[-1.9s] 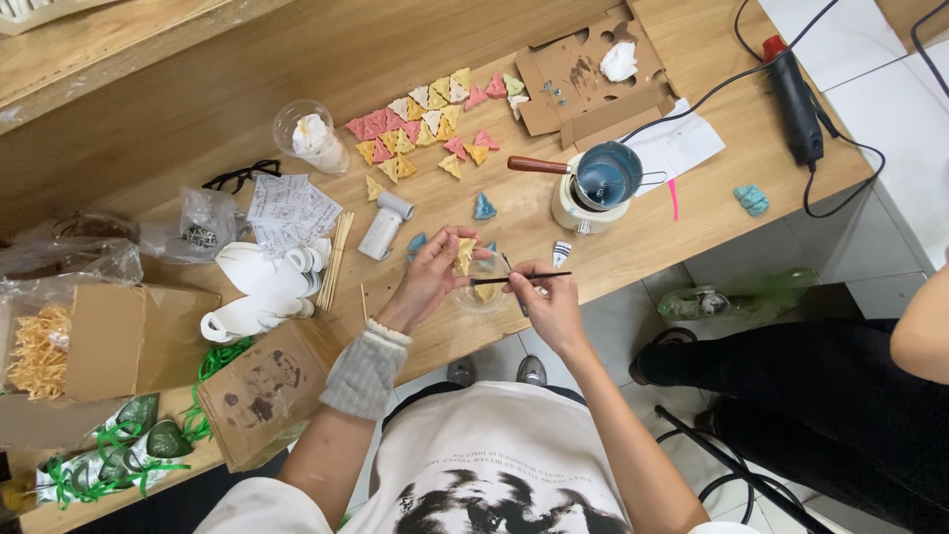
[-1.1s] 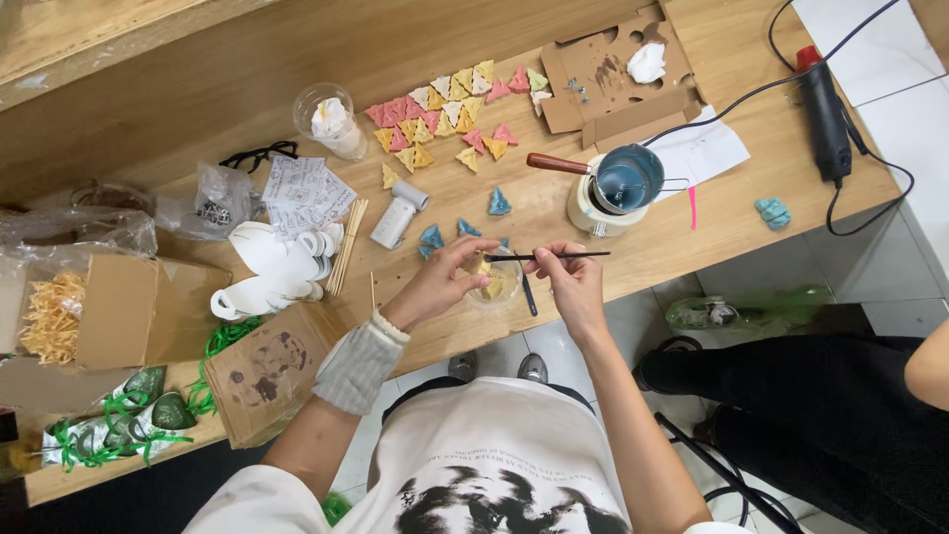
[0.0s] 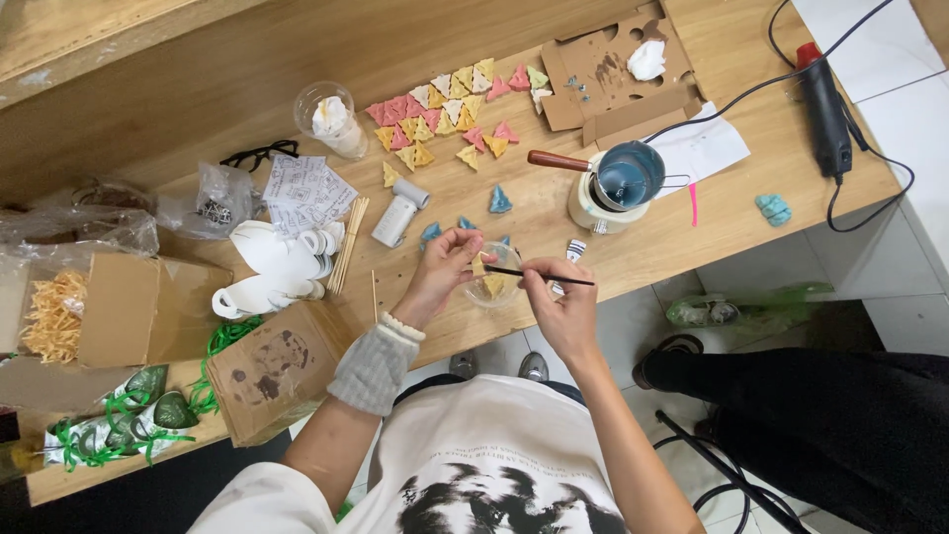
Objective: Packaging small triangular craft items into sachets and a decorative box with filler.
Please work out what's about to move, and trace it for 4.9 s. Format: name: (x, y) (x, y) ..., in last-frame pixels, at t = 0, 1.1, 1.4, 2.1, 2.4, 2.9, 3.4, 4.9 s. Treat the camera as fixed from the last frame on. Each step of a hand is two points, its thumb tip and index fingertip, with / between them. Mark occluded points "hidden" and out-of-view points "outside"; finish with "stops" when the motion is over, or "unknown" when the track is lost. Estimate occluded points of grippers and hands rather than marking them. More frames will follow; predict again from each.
thin black paintbrush: (538, 276) (547, 264) (551, 260) (534, 273) (543, 276) (528, 287) (524, 282) (575, 269)
right hand: (526, 270)/(524, 269) (539, 257)/(532, 257) (541, 252)/(536, 251) (524, 269)/(518, 269) (535, 269)/(526, 271) (517, 283)/(516, 283) (516, 279)/(511, 277) (578, 266)/(570, 262)

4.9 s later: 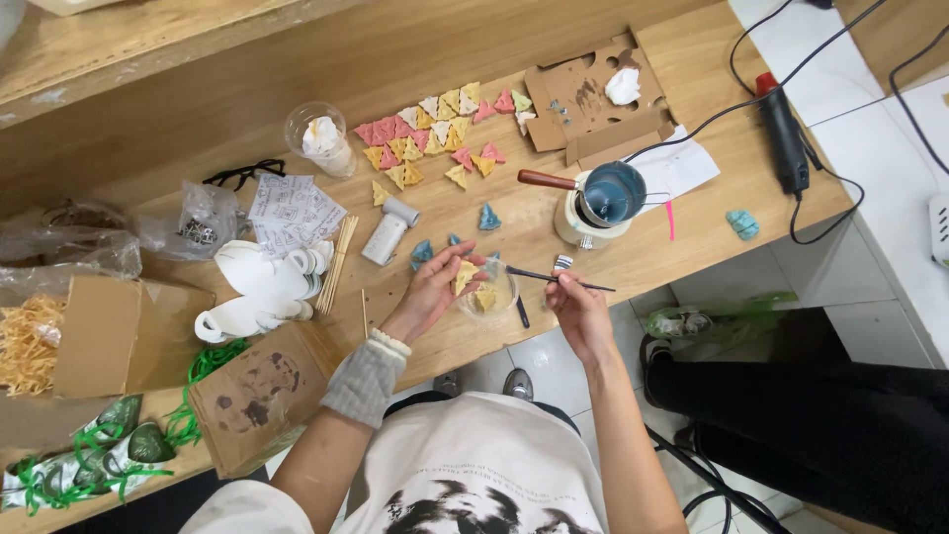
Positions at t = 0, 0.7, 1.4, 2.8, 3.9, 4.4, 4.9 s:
thin black paintbrush: (560, 280) (537, 263) (514, 276) stops
pale yellow triangular craft piece: (466, 276) (426, 287) (497, 290) (261, 431) hidden hidden (252, 427)
translucent printed sachet: hidden hidden hidden hidden (257, 305) (307, 325) (286, 340)
left hand: (456, 254)/(476, 242) (405, 266)/(435, 253) (470, 262)/(505, 254) (244, 367)/(234, 352) (241, 325)/(206, 286) (275, 347)/(302, 316) (275, 336)/(284, 310)
right hand: (565, 277)/(556, 273) (533, 260)/(543, 261) (502, 315)/(522, 261) (314, 430)/(283, 392) (296, 339)/(302, 338) (363, 327)/(357, 328) (341, 313)/(352, 313)

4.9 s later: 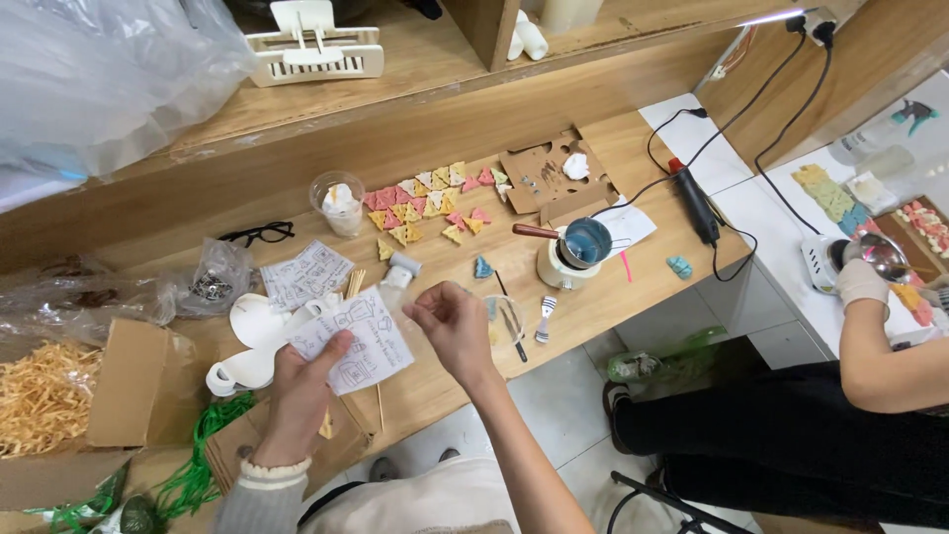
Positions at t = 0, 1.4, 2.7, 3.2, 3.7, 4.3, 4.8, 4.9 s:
pale yellow triangular craft piece: (325, 426) hidden hidden (331, 352) (374, 334) (381, 349) (346, 363) (341, 367)
translucent printed sachet: (353, 341) (307, 383) (237, 429) (265, 412) (358, 368) (373, 351) (346, 368) (341, 372)
left hand: (347, 335)/(349, 315) (256, 379)/(264, 328) (275, 444)/(181, 389) (308, 433)/(222, 364) (395, 395)/(336, 309) (408, 378)/(344, 295) (392, 376)/(299, 299) (382, 380)/(291, 302)
right hand: (409, 310)/(420, 309) (326, 431)/(300, 369) (333, 443)/(309, 427) (342, 346)/(326, 342) (372, 338)/(361, 336) (388, 346)/(369, 344) (412, 323)/(415, 321) (404, 329)/(405, 328)

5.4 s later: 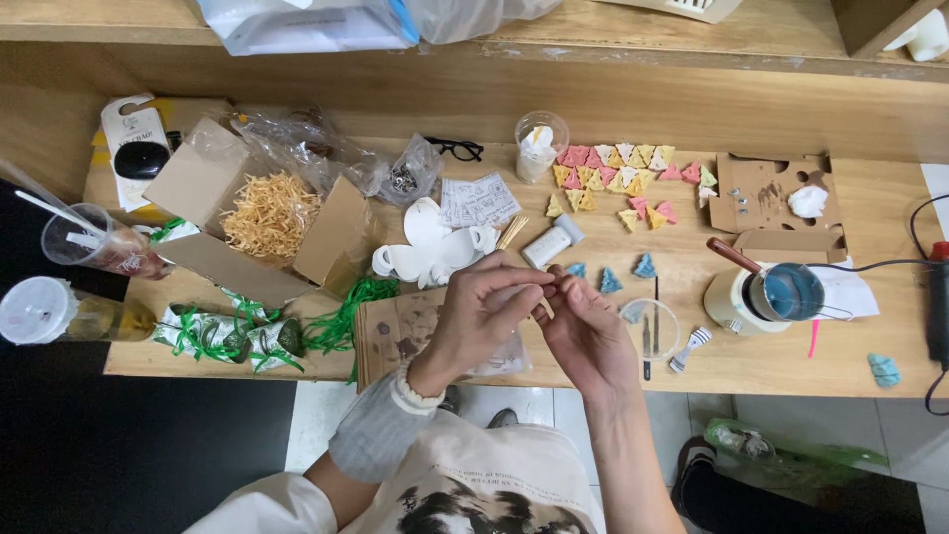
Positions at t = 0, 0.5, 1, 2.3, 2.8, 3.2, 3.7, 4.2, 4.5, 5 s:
pale yellow triangular craft piece: hidden hidden hidden hidden (529, 318) (523, 322) (511, 332) (514, 329) (522, 303) (515, 312)
translucent printed sachet: (504, 347) (529, 333) (545, 336) (521, 318) (526, 317) (530, 310) (525, 311) (528, 303) (530, 279) (517, 289)
left hand: (538, 297)/(550, 281) (548, 290)/(553, 272) (567, 293)/(571, 281) (530, 264)/(524, 255) (518, 313)/(527, 294) (525, 321)/(524, 300) (531, 314)/(525, 296) (528, 304)/(523, 296) (515, 285)/(515, 274) (511, 277)/(510, 278)
right hand: (577, 289)/(567, 288) (572, 291)/(562, 283) (568, 294)/(549, 280) (596, 283)/(565, 310) (564, 306)/(566, 295) (575, 283)/(568, 288) (562, 296)/(550, 292) (575, 280)/(579, 281) (555, 288)/(556, 262) (550, 269)/(561, 234)

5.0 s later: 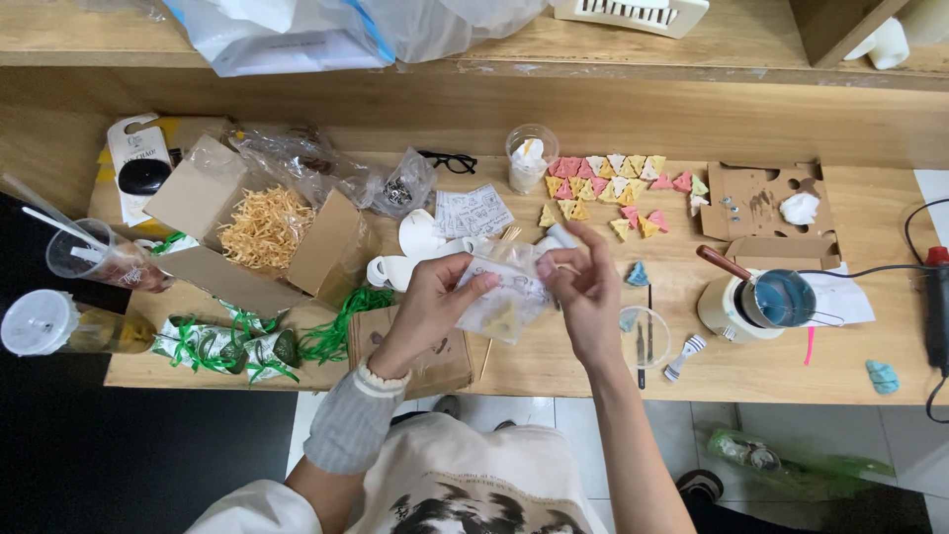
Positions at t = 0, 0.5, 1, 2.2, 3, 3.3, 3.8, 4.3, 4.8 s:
pale yellow triangular craft piece: (501, 317) (493, 301) (487, 329) hidden (508, 325) (490, 319) (448, 339) (520, 335) (498, 397)
translucent printed sachet: (503, 295) (505, 283) (498, 303) (515, 296) (505, 322) (491, 314) (445, 337) (518, 331) (499, 389)
left hand: (496, 284)/(497, 285) (500, 280)/(487, 271) (502, 278)/(483, 267) (501, 306)/(511, 276) (506, 340)/(517, 319) (489, 332)/(494, 306) (456, 347)/(431, 326) (373, 331)/(371, 324) (410, 260)/(409, 262)
right hand: (534, 275)/(545, 240) (561, 279)/(553, 258) (521, 298)/(515, 298) (547, 284)/(533, 276) (522, 268)/(516, 301) (509, 275)/(502, 290) (446, 340)/(441, 336) (527, 319)/(513, 320) (511, 386)/(504, 383)

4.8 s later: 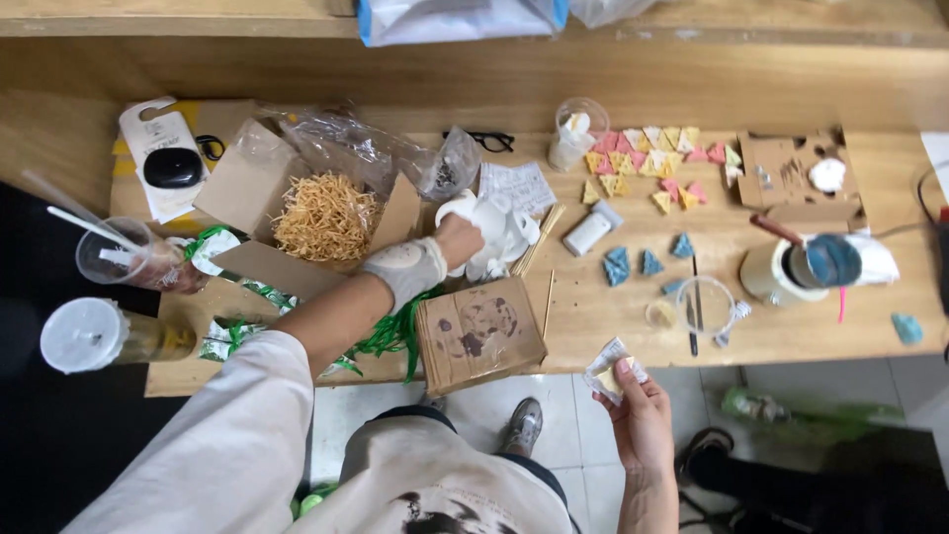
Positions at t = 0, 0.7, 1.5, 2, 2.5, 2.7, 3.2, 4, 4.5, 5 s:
pale yellow triangular craft piece: (609, 378) (481, 419) (490, 331) (489, 331) hidden hidden hidden hidden hidden hidden
translucent printed sachet: (609, 371) (470, 414) (488, 329) (489, 331) hidden hidden hidden hidden hidden hidden
white and green petal-fold gift box: (489, 236) (506, 317) (489, 325) (490, 328) (506, 340) (506, 340) (506, 335) (504, 331) (498, 328) (495, 328)
left hand: (464, 248)/(462, 251) (474, 375)/(485, 361) (474, 311)/(446, 261) (409, 357)/(428, 322) (503, 321)/(510, 303) (502, 320)/(505, 307) (497, 320)/(495, 313) (491, 332)/(494, 325) (487, 318)/(490, 311) (488, 319)/(486, 311)
right hand: (623, 367)/(611, 364) (475, 423)/(463, 386) (488, 323)/(498, 311) (553, 326)/(577, 297) (524, 322)/(513, 314) (517, 330)/(509, 315) (519, 337)/(524, 304) (527, 326)/(524, 306) (518, 330)/(506, 316) (513, 324)/(508, 314)

